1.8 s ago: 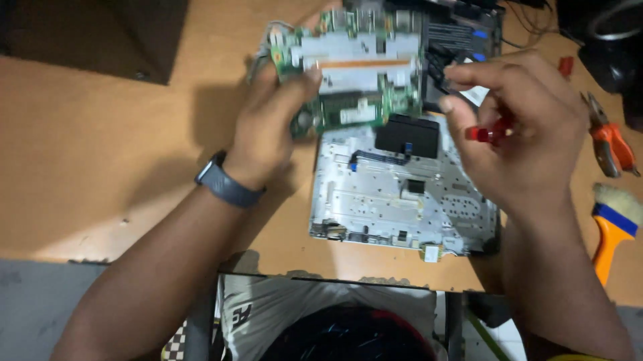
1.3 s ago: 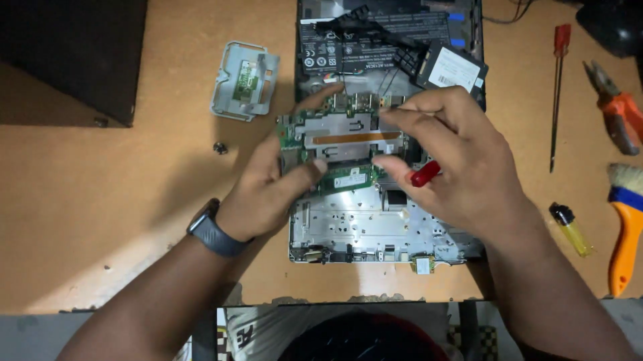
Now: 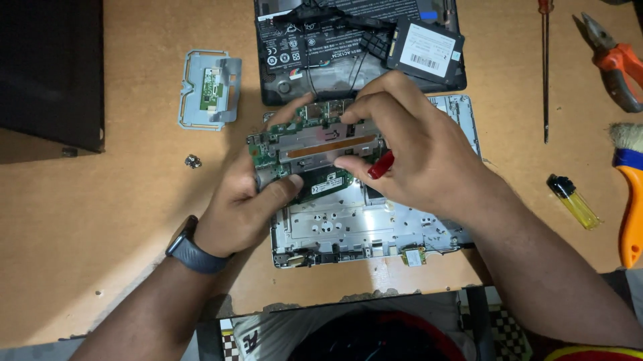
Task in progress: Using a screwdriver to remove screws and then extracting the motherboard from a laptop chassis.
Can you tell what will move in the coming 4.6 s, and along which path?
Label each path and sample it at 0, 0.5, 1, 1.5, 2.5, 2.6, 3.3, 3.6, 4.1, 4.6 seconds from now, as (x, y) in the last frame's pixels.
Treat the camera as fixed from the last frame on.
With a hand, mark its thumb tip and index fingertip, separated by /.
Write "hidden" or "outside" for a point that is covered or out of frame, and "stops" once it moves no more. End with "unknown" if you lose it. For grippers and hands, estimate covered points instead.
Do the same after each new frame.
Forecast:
green laptop motherboard: (313, 152) (310, 151) (309, 151) (297, 136) (175, 62) (175, 69) (182, 82) (165, 62) (214, 66) (193, 52)
silver heatsink with copper pipe: (330, 146) (328, 149) (356, 103) (369, 96) (383, 56) (383, 63) (426, 30) (397, 52) (324, 57) (341, 49)
small red-handled screwdriver: (382, 165) (387, 163) (436, 136) (445, 119) (457, 138) (456, 156) (465, 96) (468, 74) (357, 28) (346, 13)
left hand: (302, 175)/(312, 109) (299, 175)/(302, 101) (295, 173)/(293, 98) (284, 161)/(277, 86) (151, 102)/(136, 64) (150, 100)/(129, 68) (176, 108)/(128, 66) (167, 100)/(139, 74) (210, 112)/(198, 71) (190, 97)/(187, 76)
right hand: (337, 167)/(347, 115) (347, 159)/(359, 127) (377, 116)/(389, 100) (396, 85)/(397, 82) (421, 90)/(436, 106) (424, 103)/(437, 116) (499, 35)/(485, 62) (446, 45)/(443, 46) (344, 51)/(339, 38) (343, 32)/(335, 17)

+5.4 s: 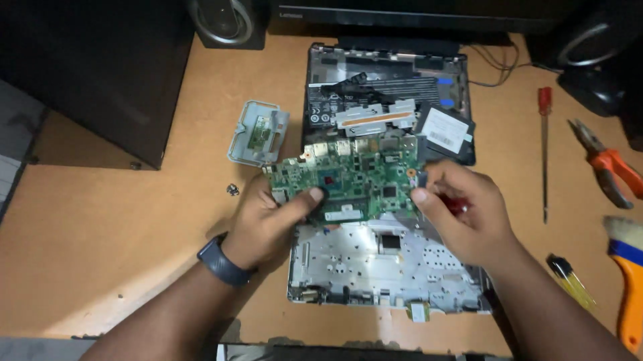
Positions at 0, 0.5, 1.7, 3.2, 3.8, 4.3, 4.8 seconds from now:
green laptop motherboard: (345, 182) (348, 189) (362, 219) (288, 107) (358, 112) (356, 120) (350, 119)
small red-handled screwdriver: (455, 205) (446, 205) (464, 228) (408, 262) hidden hidden hidden
left hand: (320, 193)/(328, 184) (320, 186)/(324, 196) (318, 217)/(314, 202) (263, 141)/(260, 113) (318, 135)/(322, 95) (328, 119)/(307, 85) (312, 113)/(295, 77)
right hand: (416, 188)/(423, 205) (414, 191)/(426, 207) (428, 219)/(439, 196) (383, 245)/(376, 224) (395, 250)/(382, 231) (394, 250)/(384, 230) (395, 250)/(386, 237)

